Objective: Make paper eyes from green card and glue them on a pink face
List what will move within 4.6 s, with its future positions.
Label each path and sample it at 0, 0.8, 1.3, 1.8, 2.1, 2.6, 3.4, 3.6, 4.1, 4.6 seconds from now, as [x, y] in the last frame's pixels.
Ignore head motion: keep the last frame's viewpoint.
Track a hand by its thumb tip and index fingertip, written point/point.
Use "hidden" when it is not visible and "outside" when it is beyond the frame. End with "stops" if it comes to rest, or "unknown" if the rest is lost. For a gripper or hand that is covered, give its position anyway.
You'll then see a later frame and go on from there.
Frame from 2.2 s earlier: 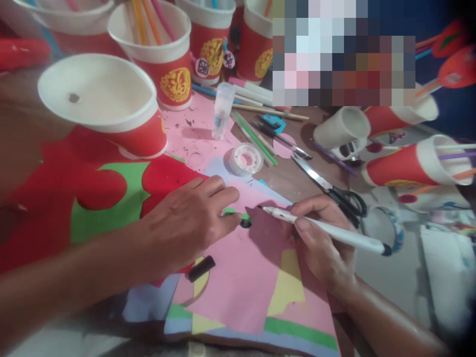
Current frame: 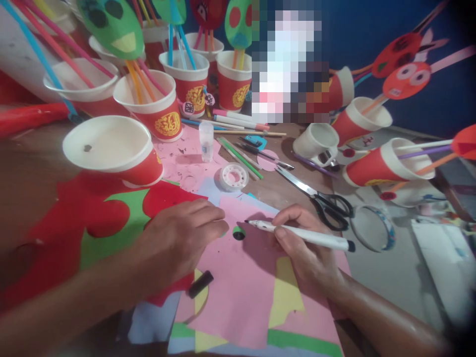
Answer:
white marker pen with black tip: [300, 234] [300, 247] [280, 254] [276, 254] [277, 255] [275, 260] [272, 257] stops
left hand: [204, 226]/[227, 234] [212, 259]/[220, 244] [216, 270]/[213, 263] [211, 272]/[218, 250] [212, 271]/[212, 262] [211, 276]/[201, 280] [211, 273]/[201, 280] [212, 275]/[202, 278] [211, 273]/[200, 279] [213, 275]/[204, 277]
right hand: [273, 227]/[274, 229] [273, 239]/[267, 232] [253, 241]/[253, 243] [253, 243]/[249, 240] [251, 245]/[248, 239] [251, 247]/[246, 246] [249, 248]/[243, 242] [249, 247]/[243, 242] [250, 248]/[244, 243] [249, 246]/[242, 239]

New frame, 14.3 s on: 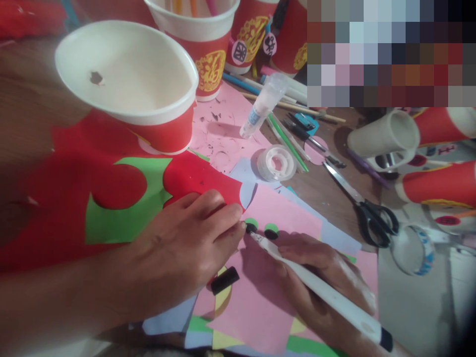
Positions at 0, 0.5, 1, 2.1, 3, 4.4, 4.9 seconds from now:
right hand: [284, 258]/[280, 259] [284, 256]/[278, 260] [284, 257]/[286, 263] [288, 257]/[287, 268] [292, 255]/[290, 260] unknown

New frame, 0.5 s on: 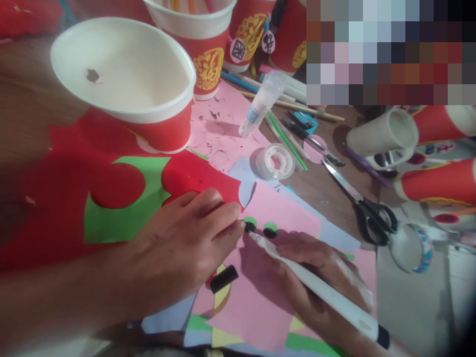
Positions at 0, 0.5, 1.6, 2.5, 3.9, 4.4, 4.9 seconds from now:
white marker pen with black tip: [318, 287] [318, 286] [323, 288] [325, 280] hidden hidden hidden
left hand: [219, 235]/[233, 236] [213, 228]/[236, 233] [243, 211]/[231, 226] [247, 205]/[237, 211] stops
right hand: [283, 254]/[277, 258] [283, 256]/[285, 261] [287, 256]/[286, 266] [290, 253]/[288, 258] unknown

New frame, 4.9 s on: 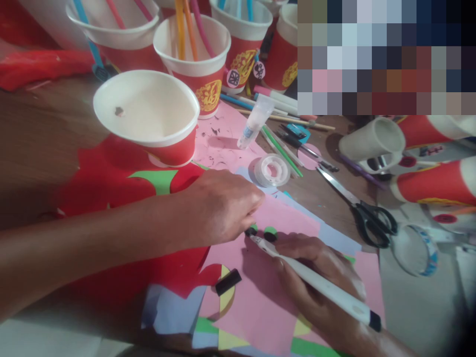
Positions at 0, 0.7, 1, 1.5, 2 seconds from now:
white marker pen with black tip: hidden [313, 280] [317, 283] [376, 261] [377, 229]

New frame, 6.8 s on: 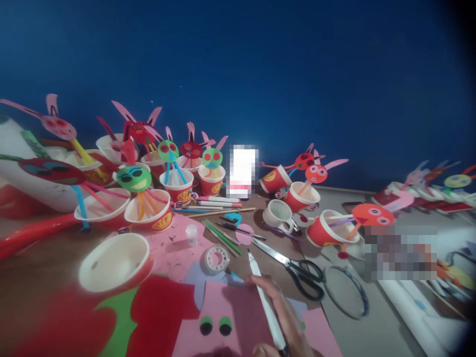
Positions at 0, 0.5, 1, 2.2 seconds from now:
white marker pen with black tip: [266, 302] [260, 305] [258, 305] [254, 314]
right hand: [258, 347]/[257, 280] [263, 315]/[255, 288] [259, 303]/[254, 292] [255, 308]/[248, 305]

